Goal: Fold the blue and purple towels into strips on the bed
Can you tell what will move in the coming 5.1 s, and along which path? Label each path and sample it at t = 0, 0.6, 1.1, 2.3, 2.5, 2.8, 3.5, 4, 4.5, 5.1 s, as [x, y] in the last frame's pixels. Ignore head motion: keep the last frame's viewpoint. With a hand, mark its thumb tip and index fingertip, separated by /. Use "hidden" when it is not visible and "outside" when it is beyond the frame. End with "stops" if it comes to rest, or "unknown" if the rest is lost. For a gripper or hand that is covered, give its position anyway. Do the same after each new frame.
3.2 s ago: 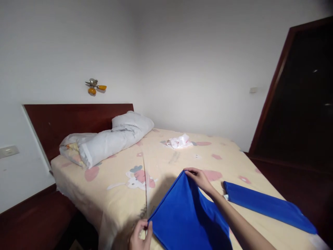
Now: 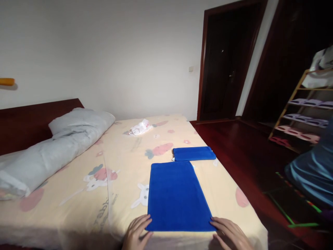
left hand: [150, 230]/[154, 219] [144, 228]/[150, 222] [146, 229]/[149, 227] [146, 220]/[151, 213] [148, 225]/[152, 211] [175, 233]/[175, 212] [154, 229]/[158, 213] [157, 226]/[162, 211] [148, 233]/[159, 224] [149, 214]/[150, 205]

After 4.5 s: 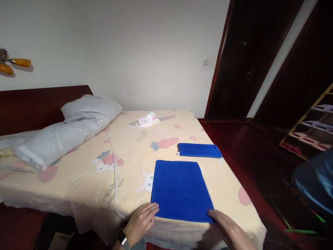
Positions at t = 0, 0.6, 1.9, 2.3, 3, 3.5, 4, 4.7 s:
blue towel: [180, 190] [179, 186] stops
left hand: [151, 215]/[162, 208] [153, 199]/[154, 192] [168, 211]/[171, 196] [162, 208]/[164, 192] [170, 209]/[170, 187] [174, 195]/[178, 181] [165, 170]/[164, 160] [156, 179]/[159, 170]

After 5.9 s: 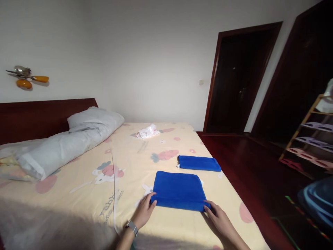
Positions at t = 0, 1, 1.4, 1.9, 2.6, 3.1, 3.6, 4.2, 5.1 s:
blue towel: [178, 191] [179, 194] [180, 192] [179, 189] [178, 187] [179, 185] [178, 185] [177, 181] [178, 178]
left hand: [155, 200]/[156, 193] [180, 220]/[183, 202] [162, 211]/[166, 196] [157, 200]/[160, 195] [156, 188]/[158, 184] [179, 199]/[182, 187] [159, 197]/[166, 186] [158, 180]/[157, 175] [173, 187]/[174, 174]
right hand: [205, 205]/[202, 201] [182, 220]/[178, 202] [201, 216]/[197, 200] [203, 203]/[201, 200] [202, 192]/[201, 190] [184, 199]/[180, 186] [199, 199]/[193, 187] [197, 184]/[196, 183] [180, 186]/[178, 175]

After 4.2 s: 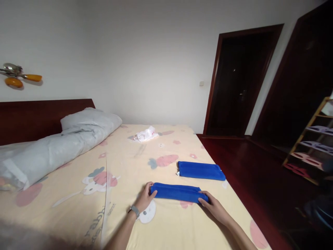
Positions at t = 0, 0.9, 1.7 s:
left hand: [155, 190]/[154, 184] [172, 199]/[173, 184] [153, 188]/[157, 182]
right hand: [199, 197]/[198, 195] [180, 198]/[177, 186] [199, 191]/[195, 183]

